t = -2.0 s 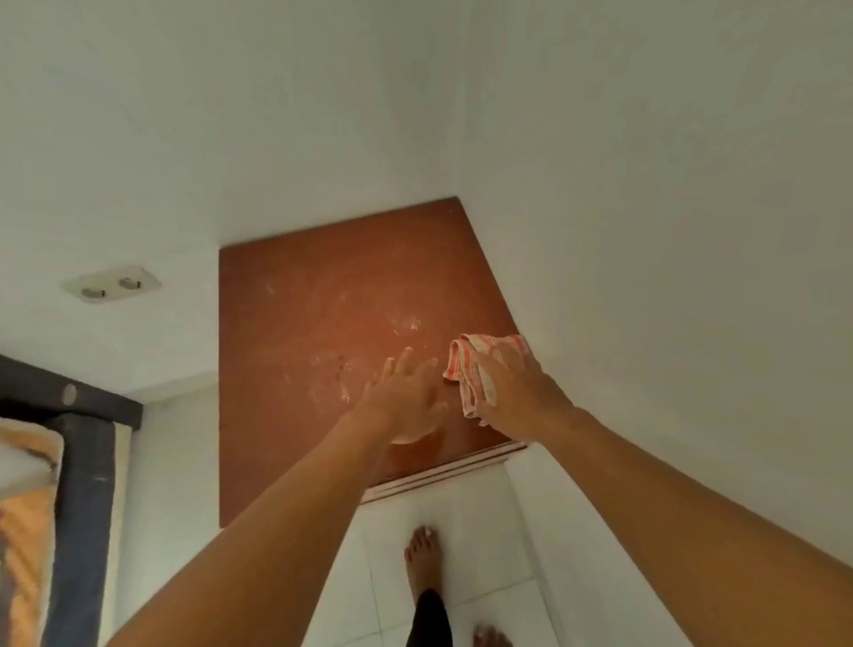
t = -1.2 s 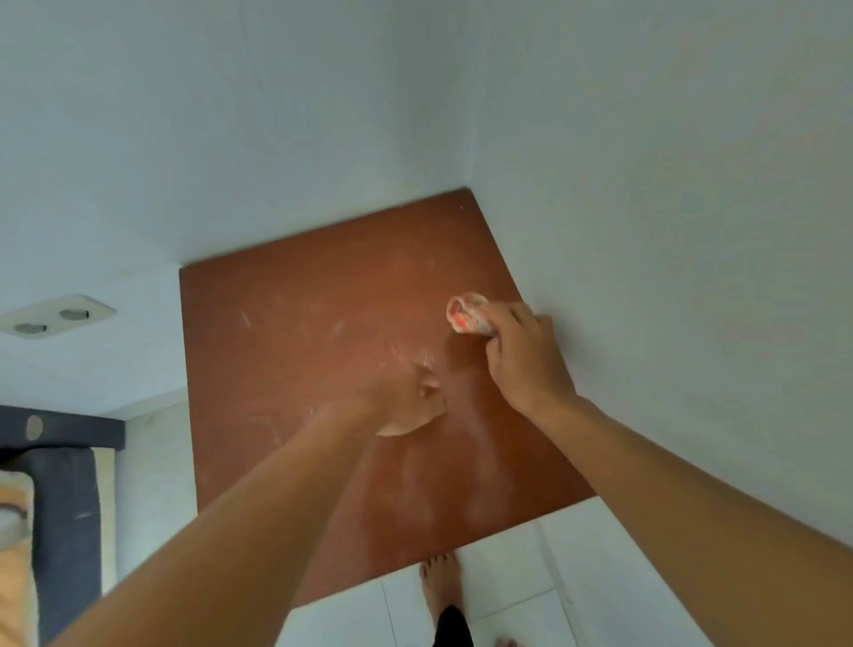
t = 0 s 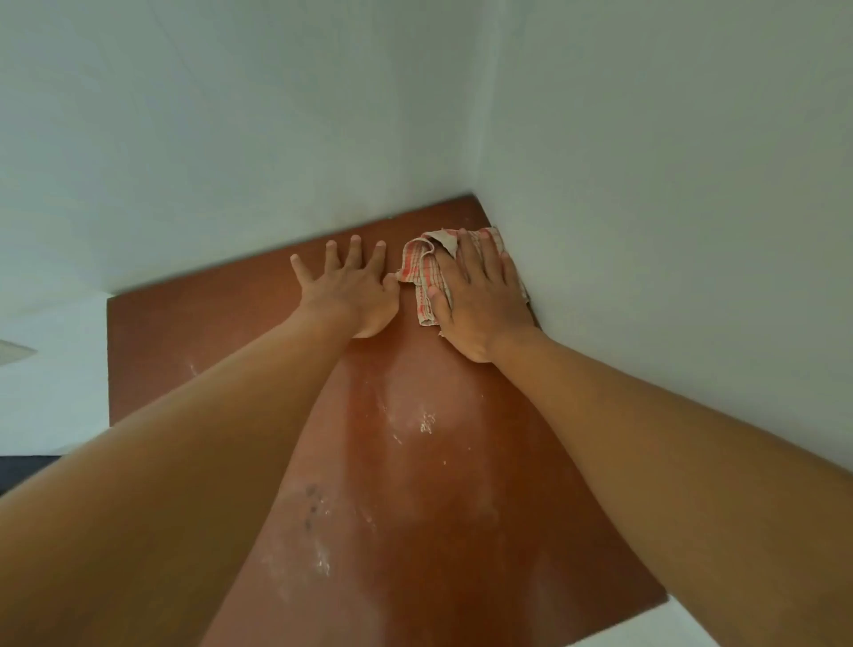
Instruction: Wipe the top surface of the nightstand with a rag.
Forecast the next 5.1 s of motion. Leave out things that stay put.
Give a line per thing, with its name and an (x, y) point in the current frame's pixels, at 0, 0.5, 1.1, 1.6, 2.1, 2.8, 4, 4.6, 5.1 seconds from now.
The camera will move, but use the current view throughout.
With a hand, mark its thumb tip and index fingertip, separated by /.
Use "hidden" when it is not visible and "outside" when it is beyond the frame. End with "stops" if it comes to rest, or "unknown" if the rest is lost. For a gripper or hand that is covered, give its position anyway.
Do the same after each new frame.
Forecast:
red and white striped rag: (450, 269) (530, 447) outside (543, 510) (372, 243) (382, 250) outside (304, 377) (301, 268)
left hand: (392, 273)/(379, 238) (468, 431)/(444, 376) outside/(476, 573) (425, 567)/(389, 470) (321, 298)/(314, 265) (316, 285)/(316, 247) outside/(350, 620) (206, 446)/(217, 385) (237, 298)/(249, 265)
right hand: (436, 287)/(442, 243) (515, 479)/(524, 408) outside (574, 549)/(561, 463) (390, 265)/(372, 216) (357, 266)/(354, 225) outside (309, 403)/(296, 335) (276, 283)/(270, 247)

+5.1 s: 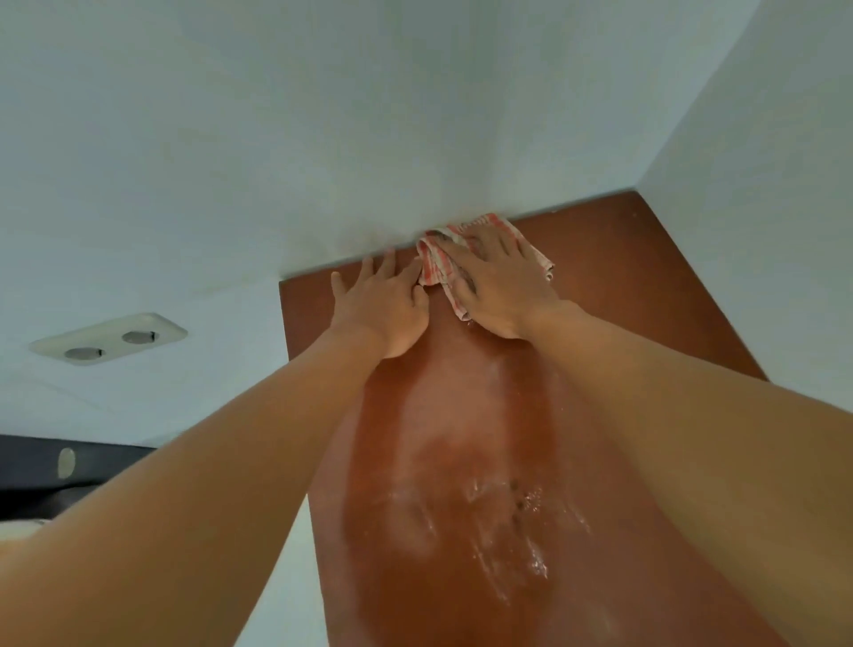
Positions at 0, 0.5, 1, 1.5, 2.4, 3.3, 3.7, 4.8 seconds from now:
red and white striped rag: (477, 257) (480, 260) (550, 415) outside (436, 348) (404, 296) (451, 411) outside
left hand: (418, 285)/(419, 253) (420, 290)/(418, 251) (470, 403)/(454, 356) outside/(512, 619) (387, 415)/(374, 359) (350, 317)/(344, 281) (378, 418)/(359, 372) outside
right hand: (454, 271)/(441, 236) (456, 277)/(450, 233) (522, 440)/(513, 379) outside (475, 377)/(434, 304) (392, 313)/(391, 266) (438, 435)/(434, 374) outside

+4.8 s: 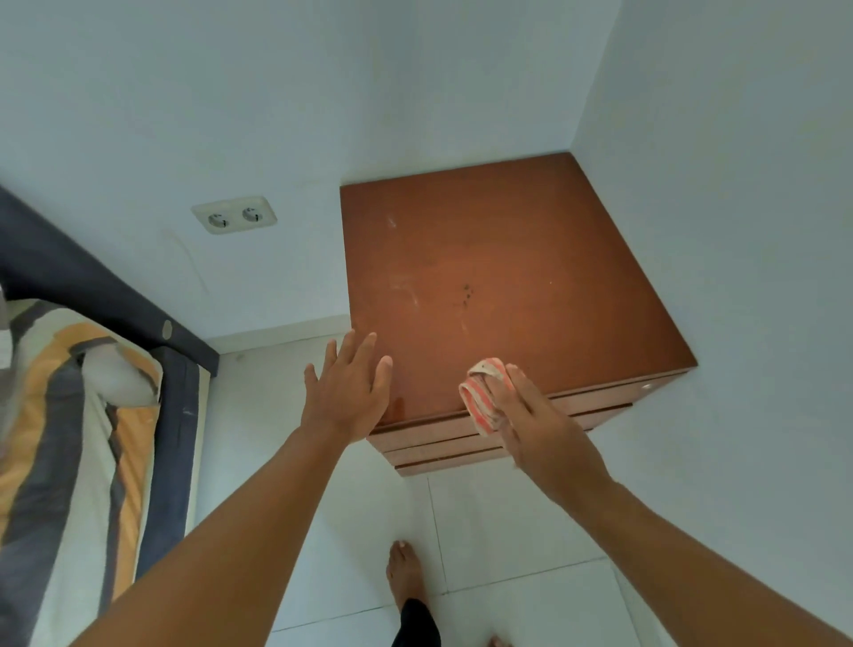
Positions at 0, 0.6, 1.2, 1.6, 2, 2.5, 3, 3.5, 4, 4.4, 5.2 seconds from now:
red and white striped rag: (485, 394) (370, 184) (379, 195) (394, 224) (428, 299) (473, 417) (417, 333) (335, 184) (368, 198) (368, 206) (382, 340)
left hand: (384, 357)/(371, 332) (346, 212)/(341, 195) (350, 212)/(343, 189) (354, 230)/(347, 208) (376, 291)/(365, 264) (377, 359)/(360, 328) (355, 319)/(340, 290) (326, 212)/(320, 198) (381, 196)/(368, 178) (387, 209)/(366, 188) (408, 343)/(373, 318)
right hand: (516, 421)/(496, 387) (383, 197)/(373, 161) (364, 202)/(361, 179) (380, 235)/(378, 211) (410, 313)/(412, 281) (497, 449)/(474, 407) (449, 350)/(426, 314) (361, 196)/(340, 166) (416, 224)/(418, 208) (418, 223)/(417, 203) (453, 334)/(449, 304)

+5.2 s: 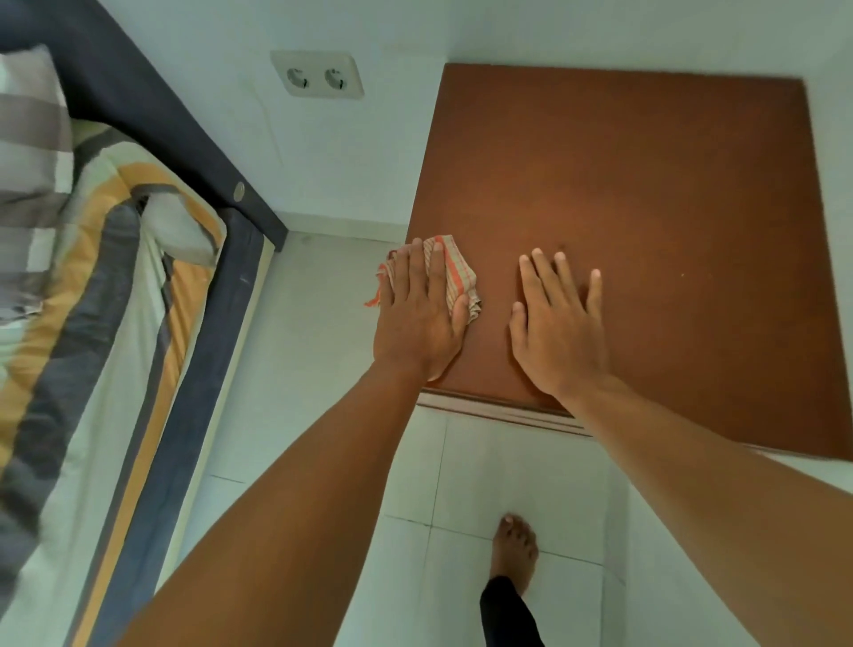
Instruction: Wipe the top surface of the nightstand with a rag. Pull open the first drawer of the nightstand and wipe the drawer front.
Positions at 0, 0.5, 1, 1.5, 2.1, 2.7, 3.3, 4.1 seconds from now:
red and white striped rag: (433, 280) (408, 376) (452, 435) (615, 478) (586, 515) (532, 493) (534, 498) (410, 417)
wooden drawer with lock: (613, 427) (613, 427) (613, 427) (613, 427) (613, 427) (579, 424) (595, 451) (577, 453)
left hand: (461, 295)/(430, 250) (404, 409)/(406, 368) (457, 466)/(456, 412) (619, 541)/(629, 411) (423, 462)/(428, 424) (424, 442)/(412, 373) (418, 429)/(411, 369) (372, 459)/(387, 397)
right hand: (521, 302)/(530, 260) (533, 396)/(548, 340) (544, 507)/(535, 436) (628, 465)/(591, 460) (598, 498)/(576, 475) (501, 463)/(553, 396) (495, 468)/(549, 394) (421, 440)/(414, 396)

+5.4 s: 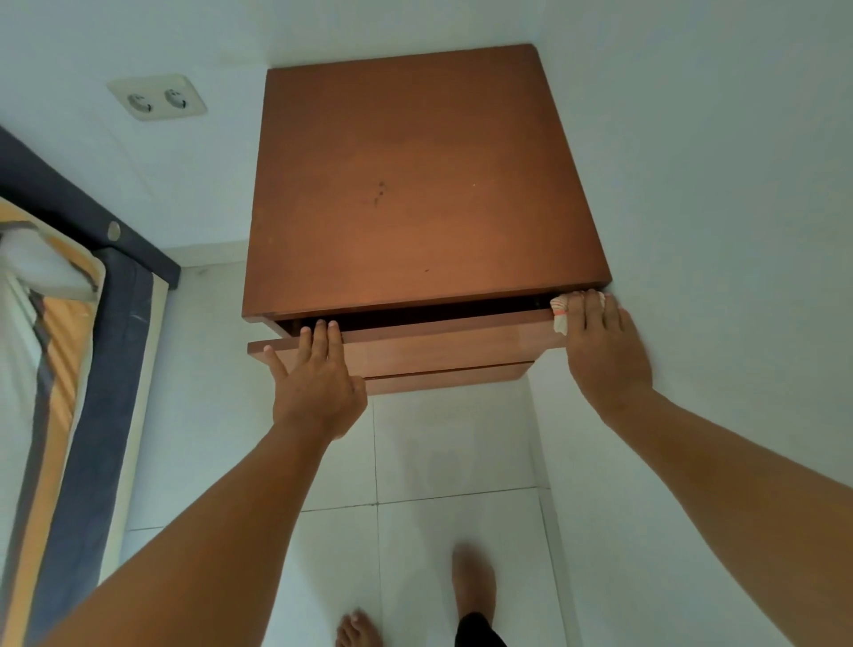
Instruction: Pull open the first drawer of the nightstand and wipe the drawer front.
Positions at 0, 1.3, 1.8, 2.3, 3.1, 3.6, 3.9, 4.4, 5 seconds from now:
red and white striped rag: (573, 312) (382, 343) (480, 332) (405, 344) (438, 352) (411, 361) (479, 352) (548, 339) (560, 316)
left hand: (353, 366)/(332, 320) (295, 381)/(284, 335) (314, 390)/(283, 340) (315, 397)/(285, 343) (322, 397)/(286, 347) (326, 394)/(286, 348) (329, 393)/(286, 349) stops
right hand: (589, 335)/(592, 301) (386, 358)/(386, 324) (490, 347)/(488, 313) (404, 358)/(406, 320) (449, 366)/(441, 341) (404, 367)/(411, 347) (465, 359)/(485, 338) (535, 351)/(573, 335) (553, 331)/(586, 303)

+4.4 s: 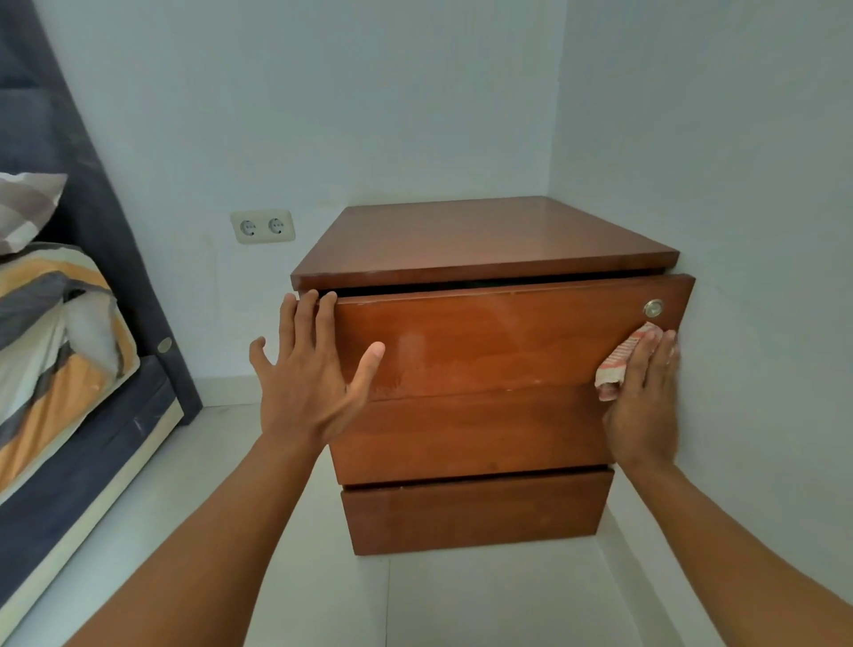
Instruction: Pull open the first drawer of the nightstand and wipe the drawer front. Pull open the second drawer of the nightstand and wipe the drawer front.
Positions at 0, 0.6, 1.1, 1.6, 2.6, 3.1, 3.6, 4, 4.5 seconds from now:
red and white striped rag: (626, 360) (634, 297) (552, 300) (637, 294) (481, 413) (475, 405) (494, 424) (500, 422) (508, 426)
left hand: (375, 339)/(330, 295) (374, 343)/(327, 295) (375, 344)/(328, 295) (373, 345)/(326, 293) (359, 410)/(337, 350) (345, 419)/(326, 370) (356, 429)/(327, 385) (356, 425)/(330, 383) (357, 425)/(335, 392)
right hand: (615, 389)/(656, 338) (631, 321)/(660, 269) (553, 327)/(553, 275) (640, 312)/(660, 267) (472, 415)/(489, 343) (469, 409)/(484, 355) (486, 425)/(500, 375) (492, 422)/(501, 374) (497, 423)/(506, 384)

